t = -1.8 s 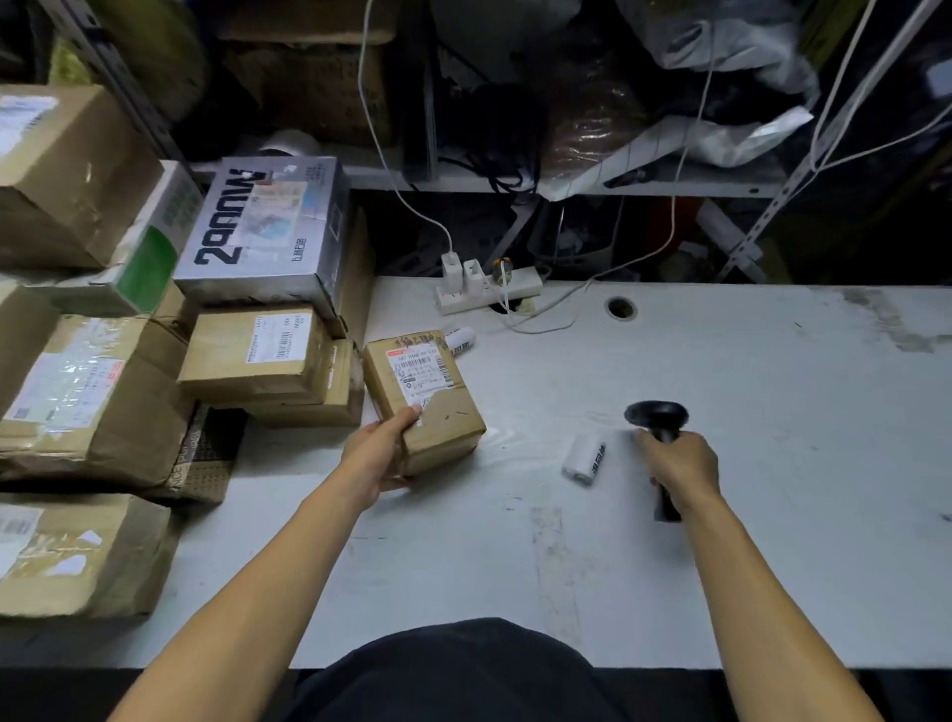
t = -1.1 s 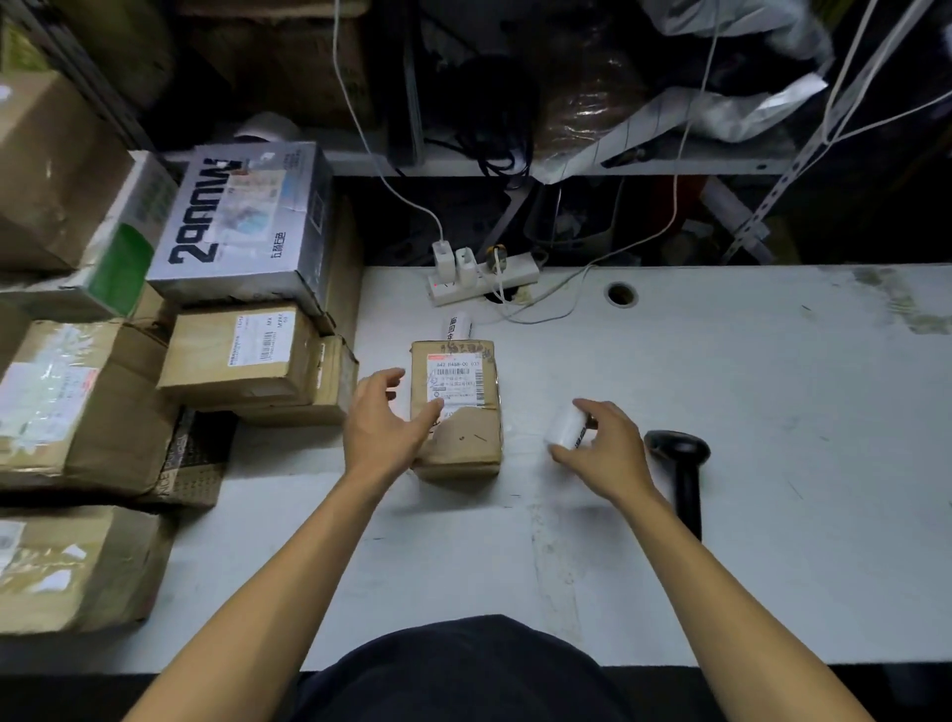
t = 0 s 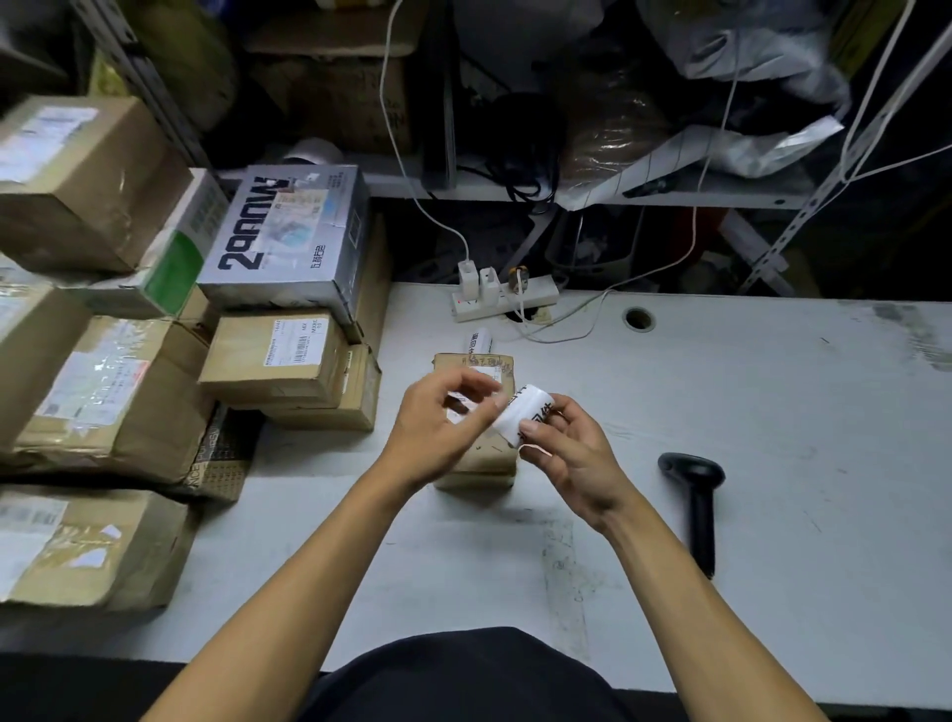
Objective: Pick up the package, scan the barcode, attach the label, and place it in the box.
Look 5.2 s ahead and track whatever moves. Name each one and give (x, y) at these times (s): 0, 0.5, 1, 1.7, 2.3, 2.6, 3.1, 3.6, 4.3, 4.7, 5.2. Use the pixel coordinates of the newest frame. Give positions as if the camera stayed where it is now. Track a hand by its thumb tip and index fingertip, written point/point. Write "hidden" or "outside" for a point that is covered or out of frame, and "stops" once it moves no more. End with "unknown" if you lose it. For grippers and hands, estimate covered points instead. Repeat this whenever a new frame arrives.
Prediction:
small brown parcel with red-marked shipping label: (474, 417) (474, 417) (474, 417) (469, 418) (623, 459) (885, 649) outside outside outside outside outside
roll of white labels: (525, 414) (533, 456) (569, 474) (615, 497) stops
white sticker with black characters: hidden (546, 444) (507, 432) (506, 443) (646, 509) (866, 706) outside outside outside outside (940, 721)
left hand: (505, 399)/(502, 385) (510, 445)/(516, 435) (498, 443)/(497, 421) (457, 448)/(423, 414) (578, 491)/(583, 433) (803, 654)/(805, 576) outside outside outside (936, 712)/(947, 704) (906, 703)/(908, 692)
right hand: (514, 428)/(527, 402) (527, 465)/(536, 442) (545, 422)/(520, 446) (486, 448)/(528, 437) (606, 512)/(661, 510) (811, 685)/(885, 706) outside outside outside outside outside

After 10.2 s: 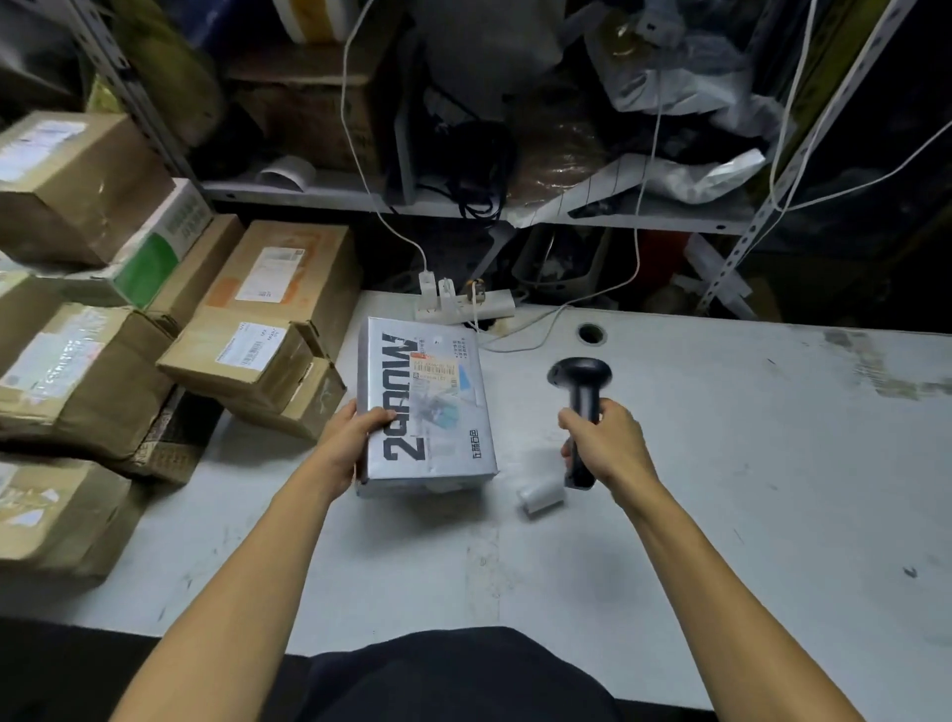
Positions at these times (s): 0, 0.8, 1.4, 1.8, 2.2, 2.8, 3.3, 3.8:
black barcode scanner: (582, 414) (635, 510) stops
roll of white labels: (541, 496) (561, 490) (564, 453) (550, 443) (562, 446) (557, 474) hidden hidden
white sticker with black characters: hidden hidden (578, 454) (553, 435) (568, 442) (485, 421) (477, 451) (460, 445)
left hand: (393, 421)/(389, 404) (570, 515)/(578, 463) (522, 463)/(525, 413) (484, 434)/(499, 402) (555, 470)/(553, 438) (468, 414)/(474, 413) (463, 442)/(436, 449) (417, 469)/(398, 421)
right hand: (566, 416)/(570, 423) (593, 480)/(604, 476) (565, 440)/(543, 431) (560, 449)/(545, 431) (537, 448)/(547, 439) (530, 464)/(553, 461) (475, 429)/(471, 464) (461, 440)/(476, 448)

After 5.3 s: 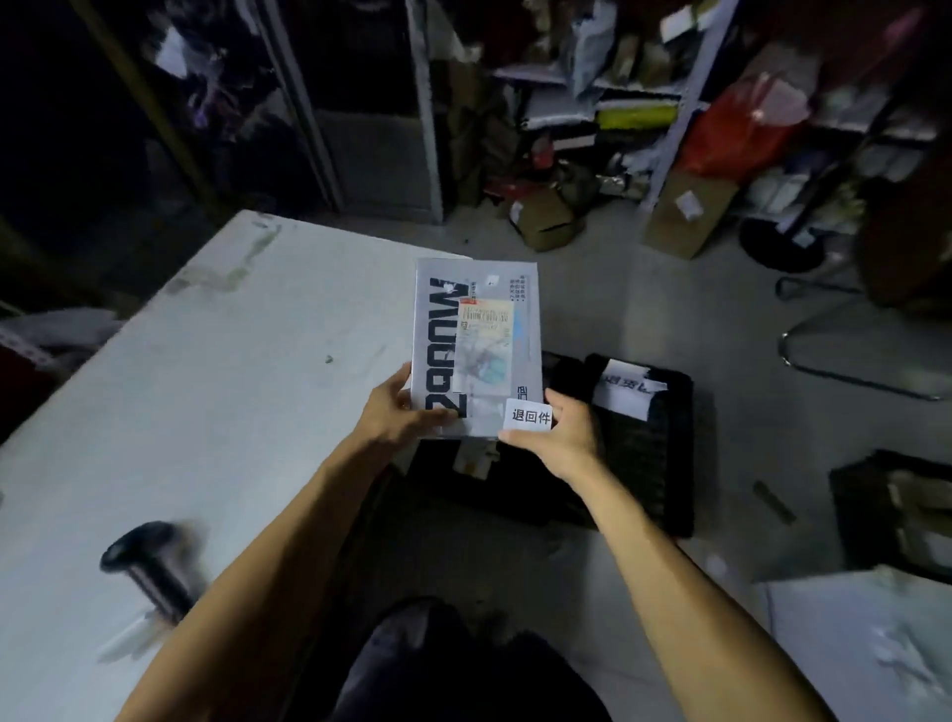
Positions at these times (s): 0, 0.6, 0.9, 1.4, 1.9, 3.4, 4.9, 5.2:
grey 2900W box: (476, 348) (564, 396) (544, 391) (537, 392) (539, 393) hidden hidden hidden
white sticker with black characters: (528, 415) (586, 429) (561, 417) (550, 415) (552, 419) hidden hidden hidden
left hand: (453, 421)/(445, 374) (545, 416)/(544, 397) (529, 410)/(523, 398) (519, 411)/(515, 402) (523, 427)/(524, 414) outside outside outside
right hand: (498, 443)/(518, 401) (568, 438)/(591, 433) (546, 419)/(561, 414) (541, 416)/(565, 407) (545, 424)/(557, 419) outside outside outside

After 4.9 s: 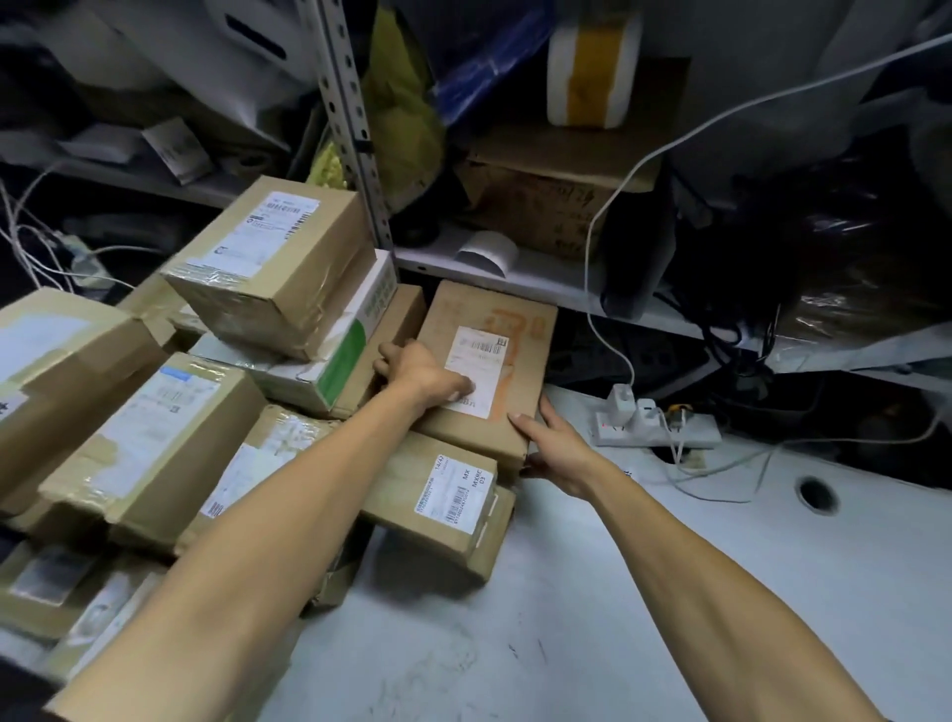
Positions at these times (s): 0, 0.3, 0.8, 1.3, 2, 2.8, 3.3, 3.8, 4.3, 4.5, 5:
cardboard box with orange print: (482, 372) (490, 376) (625, 453) (795, 696) (767, 664) (741, 643) (730, 647) (722, 643) (723, 641) (717, 610) (688, 566)
flat brown box with white barcode label: (428, 491) (428, 491) (432, 621) outside outside stops
small taped brown box: (483, 536) (483, 536) (494, 586) (425, 656) (437, 648) stops
left hand: (473, 385)/(414, 355) (471, 381)/(411, 343) (529, 406)/(503, 369) (689, 635)/(631, 534) (683, 629)/(620, 536) (658, 606)/(608, 536) (658, 620)/(596, 539) (652, 619)/(593, 539) (657, 628)/(597, 536) (650, 609)/(590, 512) (627, 574)/(567, 483)
right hand: (510, 416)/(521, 386) (523, 415)/(540, 374) (673, 510)/(674, 435) outside (929, 711)/outside outside outside outside outside outside outside

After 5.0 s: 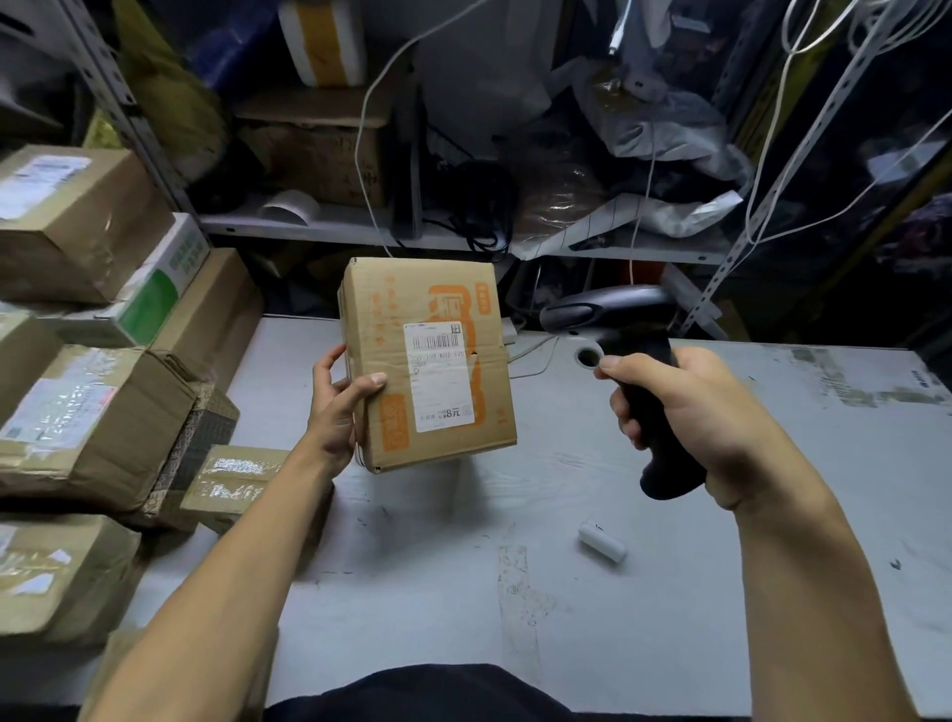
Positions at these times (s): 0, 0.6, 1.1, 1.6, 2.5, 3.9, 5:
black barcode scanner: (640, 380) (661, 557) (640, 547) stops
roll of white labels: (602, 542) (602, 542) (582, 507) (501, 448) (480, 427) (607, 481) (607, 481)
cardboard box with orange print: (430, 362) (457, 448) (448, 455) stops
white sticker with black characters: hidden hidden hidden (499, 447) (478, 426) (496, 523) (497, 510)
left hand: (388, 378)/(355, 347) (414, 426)/(420, 432) (416, 422)/(391, 388) (503, 485)/(505, 421) (507, 441)/(509, 425) (488, 504)/(445, 487) (486, 500)/(471, 458)
right hand: (603, 361)/(601, 383) (641, 539)/(690, 546) (576, 504)/(590, 526) (526, 447)/(540, 445) (495, 427)/(479, 413) (502, 493)/(465, 477) (498, 500)/(534, 488)

